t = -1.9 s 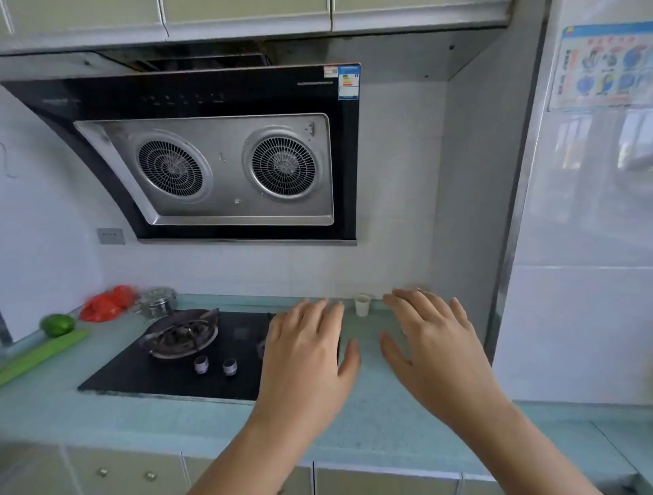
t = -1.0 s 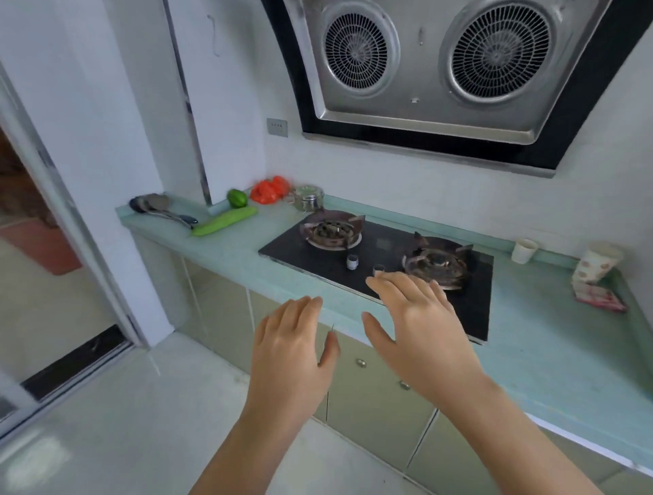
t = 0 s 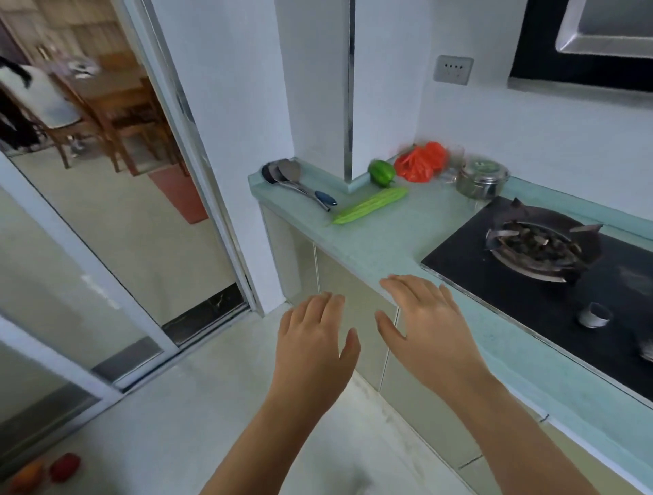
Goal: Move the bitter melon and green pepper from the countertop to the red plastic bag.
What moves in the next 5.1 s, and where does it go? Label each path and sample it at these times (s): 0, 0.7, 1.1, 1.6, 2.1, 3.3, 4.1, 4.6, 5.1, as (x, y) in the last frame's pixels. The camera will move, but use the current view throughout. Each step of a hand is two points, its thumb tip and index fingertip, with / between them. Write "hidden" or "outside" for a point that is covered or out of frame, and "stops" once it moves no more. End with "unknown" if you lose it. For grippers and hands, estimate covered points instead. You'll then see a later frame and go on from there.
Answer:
long green bitter melon: (369, 206) (369, 206) (369, 206) (369, 206) (369, 206) (374, 202) (364, 191) (369, 194) (415, 235)
green bell pepper: (382, 173) (382, 173) (382, 173) (382, 173) (382, 173) (389, 163) (397, 166) (405, 191) (438, 269)
left hand: (352, 328)/(340, 305) (349, 220)/(344, 215) (344, 184)/(344, 182) (374, 186)/(371, 187) (380, 199)/(375, 190) (379, 198)/(375, 191) (365, 190)/(369, 182) (369, 194)/(377, 184) (410, 236)/(426, 227)
right hand: (381, 313)/(386, 290) (373, 209)/(377, 207) (363, 180)/(370, 175) (387, 174)/(393, 165) (385, 172)/(392, 160) (384, 166)/(398, 153) (388, 170)/(410, 156) (390, 194)/(423, 181) (418, 266)/(461, 263)

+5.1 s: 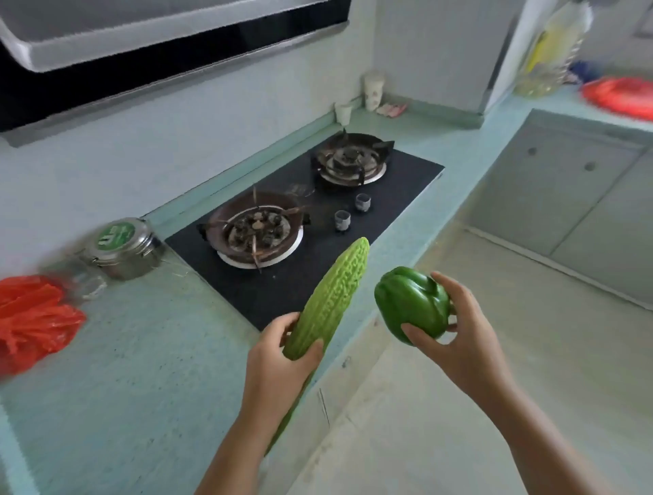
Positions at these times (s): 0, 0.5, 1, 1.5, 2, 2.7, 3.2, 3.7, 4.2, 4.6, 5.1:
long green bitter melon: (309, 335) (583, 293) outside (639, 178) outside outside (638, 74) (637, 65) (652, 72) (647, 84) (636, 91)
green bell pepper: (412, 305) outside outside outside outside outside outside outside outside outside outside
left hand: (321, 340)/(308, 315) (606, 298)/(595, 270) outside outside/(651, 161) outside outside (644, 73)/(642, 66) (642, 65)/(640, 59) outside (652, 82)/(649, 79) (640, 89)/(637, 86)
right hand: (402, 329)/(425, 276) outside outside outside outside outside outside outside outside outside outside

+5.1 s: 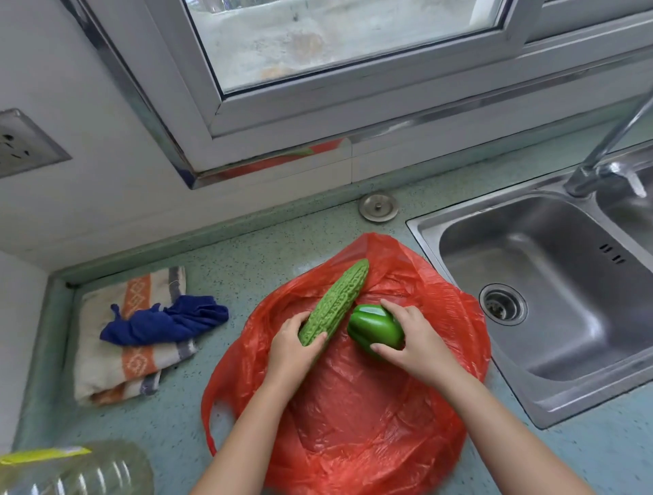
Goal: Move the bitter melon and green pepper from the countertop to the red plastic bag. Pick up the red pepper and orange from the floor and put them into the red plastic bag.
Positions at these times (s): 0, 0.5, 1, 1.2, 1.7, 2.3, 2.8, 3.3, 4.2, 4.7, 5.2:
long green bitter melon: (318, 325) (315, 328) (313, 337) (313, 337) (313, 337) (313, 337) hidden hidden hidden hidden hidden
left hand: (325, 333)/(312, 309) (322, 333)/(307, 309) (320, 341)/(308, 318) (337, 352)/(327, 328) (434, 447)/(423, 402) outside unknown
right hand: (369, 344)/(380, 295) (368, 352)/(382, 299) (377, 353)/(391, 304) (393, 364)/(403, 320) (489, 477)/(490, 424) outside unknown

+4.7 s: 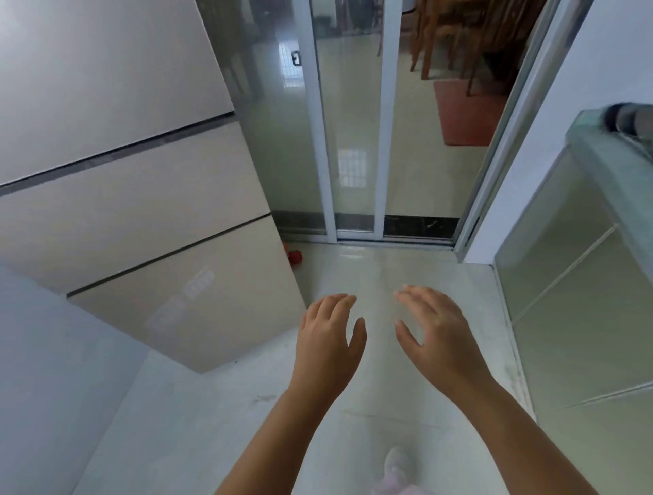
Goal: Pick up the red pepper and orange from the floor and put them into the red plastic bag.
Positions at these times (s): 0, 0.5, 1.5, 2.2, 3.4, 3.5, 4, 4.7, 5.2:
orange: hidden (280, 247) (280, 247) (280, 247) (280, 247) (280, 247) (280, 247) (286, 249) (290, 236)
left hand: (358, 318)/(351, 302) (372, 213)/(366, 213) (302, 127)/(296, 126) (287, 186)/(281, 186) (295, 251)/(286, 251) (295, 251)/(286, 252) (301, 254)/(289, 254) (301, 256)/(289, 259) (298, 243)/(286, 245)
right hand: (398, 322)/(402, 297) (403, 217)/(403, 204) (314, 105)/(309, 107) (288, 188)/(282, 185) (283, 246)/(278, 240) (282, 247)/(277, 240) (284, 250)/(276, 241) (287, 252)/(282, 244) (292, 242)/(285, 232)

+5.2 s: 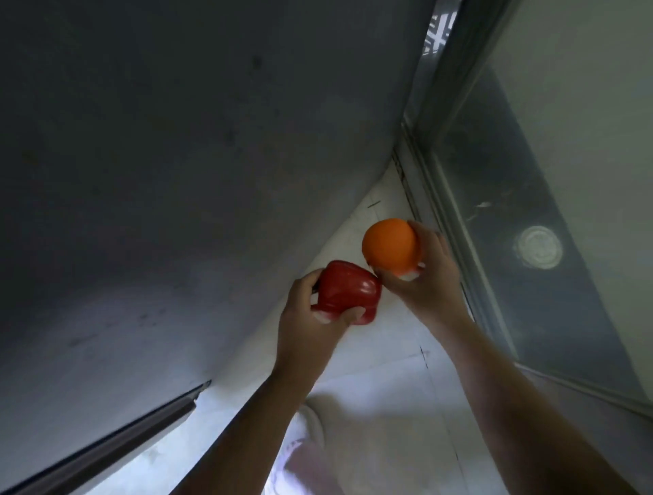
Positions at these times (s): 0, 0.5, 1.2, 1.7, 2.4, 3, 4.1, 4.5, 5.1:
right hand: (370, 271)/(405, 218) (462, 291)/outside unknown

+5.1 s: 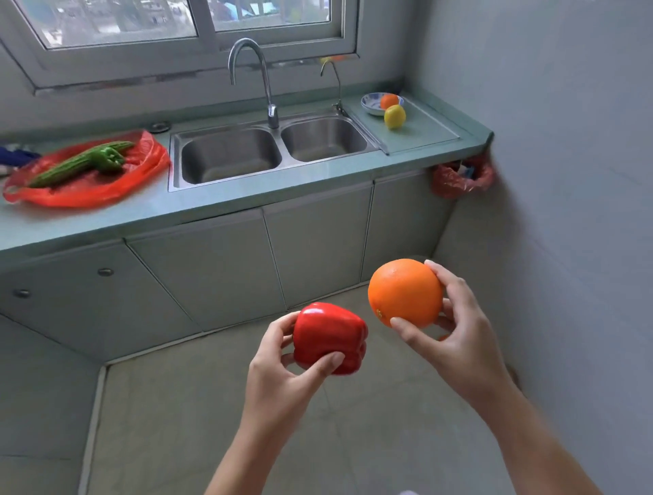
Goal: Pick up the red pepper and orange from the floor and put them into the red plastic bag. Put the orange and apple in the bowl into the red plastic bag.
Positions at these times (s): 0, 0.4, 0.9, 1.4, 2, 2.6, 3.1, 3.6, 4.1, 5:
red bell pepper: (330, 338) (326, 216) (246, 179) (105, 174) (52, 165) (65, 181) stops
orange: (405, 293) (379, 179) (284, 140) (133, 129) (93, 139) (81, 153) (81, 161) (84, 166) stops
left hand: (343, 360)/(315, 318) (342, 217)/(316, 197) (257, 169)/(231, 164) (110, 162)/(82, 158) (56, 157)/(25, 147) (65, 171)/(43, 167) (68, 174)/(48, 169) (63, 173)/(41, 165) (51, 160)/(43, 165) (33, 162)/(38, 159)
right hand: (396, 328)/(422, 257) (374, 191)/(388, 152) (281, 151)/(285, 118) (123, 137)/(131, 109) (84, 147)/(86, 119) (71, 156)/(79, 137) (69, 162)/(79, 144) (75, 168)/(82, 150) (75, 159)/(79, 143) (51, 152)/(64, 141)

